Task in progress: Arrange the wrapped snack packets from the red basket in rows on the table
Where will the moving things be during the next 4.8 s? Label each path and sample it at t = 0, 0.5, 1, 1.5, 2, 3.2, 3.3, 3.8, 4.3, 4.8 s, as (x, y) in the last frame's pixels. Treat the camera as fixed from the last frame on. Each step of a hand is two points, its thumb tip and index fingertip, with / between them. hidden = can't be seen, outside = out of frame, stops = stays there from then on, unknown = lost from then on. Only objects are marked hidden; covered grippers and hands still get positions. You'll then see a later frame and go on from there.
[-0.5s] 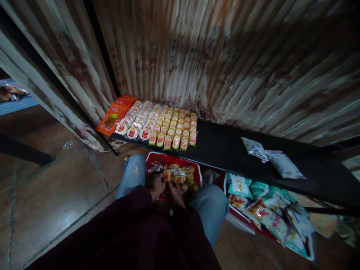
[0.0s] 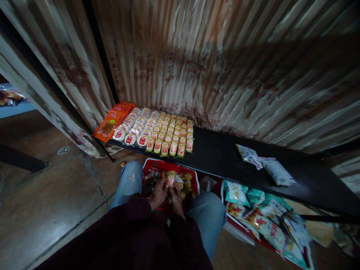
small yellow snack packet with red label: (170, 180) (180, 176) (187, 169) (193, 158) (193, 150) (190, 149) (190, 149) (190, 148) hidden hidden
left hand: (166, 188)/(169, 181) (174, 183)/(178, 176) (180, 178)/(185, 169) (186, 167)/(190, 159) (188, 163)/(192, 155) (188, 167)/(193, 156) (188, 167)/(194, 156) (185, 167)/(192, 158) (179, 165)/(185, 158) (178, 164)/(184, 158)

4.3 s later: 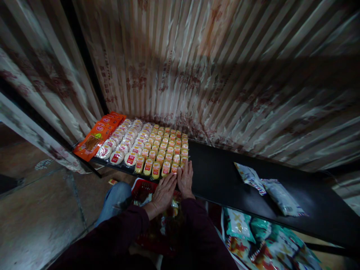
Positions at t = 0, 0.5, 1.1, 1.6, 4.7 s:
left hand: (172, 190)/(178, 180) (170, 189)/(177, 180) (168, 187)/(176, 178) (167, 209)/(176, 202) (155, 225)/(162, 216)
right hand: (180, 168)/(185, 160) (179, 167)/(184, 160) (180, 168)/(187, 161) (183, 182)/(189, 173) unknown

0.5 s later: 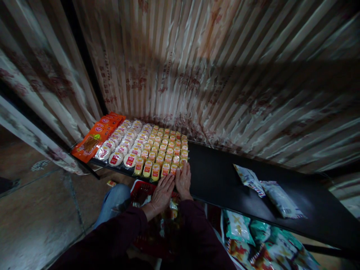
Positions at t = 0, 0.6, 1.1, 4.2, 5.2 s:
small yellow snack packet with red label: hidden hidden hidden (161, 210) (154, 218)
left hand: (169, 190)/(176, 182) (167, 189)/(175, 179) (166, 211)/(175, 204) (154, 227)/(161, 218) (148, 216)/(152, 209)
right hand: (179, 169)/(183, 161) (179, 169)/(186, 163) (183, 184)/(189, 175) unknown

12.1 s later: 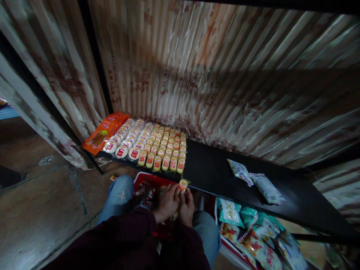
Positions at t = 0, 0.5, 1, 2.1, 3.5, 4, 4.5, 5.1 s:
small yellow snack packet with red label: (183, 184) (186, 174) (182, 171) stops
left hand: (176, 195)/(181, 186) (179, 184)/(184, 174) (175, 181)/(179, 171) (175, 181)/(180, 172) (153, 213)/(156, 214) (157, 219)/(155, 221) (153, 209)/(154, 204) (152, 209)/(153, 200)
right hand: (182, 192)/(185, 186) (186, 179)/(188, 175) (182, 176)/(184, 172) (181, 173)/(184, 169) (168, 199)/(165, 201) unknown

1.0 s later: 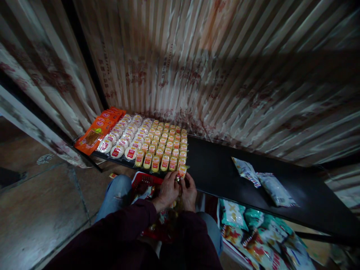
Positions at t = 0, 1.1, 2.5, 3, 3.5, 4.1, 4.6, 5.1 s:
left hand: (174, 184)/(179, 173) (175, 184)/(180, 173) (151, 215)/(155, 216) (155, 222)/(153, 224) (151, 210)/(152, 206) (150, 211)/(152, 201) (152, 209)/(151, 205) (152, 210)/(151, 207)
right hand: (182, 178)/(184, 173) (181, 175)/(185, 169) (167, 201)/(165, 203) unknown

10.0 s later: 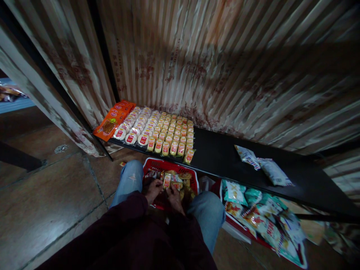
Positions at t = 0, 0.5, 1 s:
small yellow snack packet with red label: (167, 181) (175, 170) (178, 163)
left hand: (165, 186)/(163, 185) (170, 178)/(169, 176) (172, 171)/(175, 166)

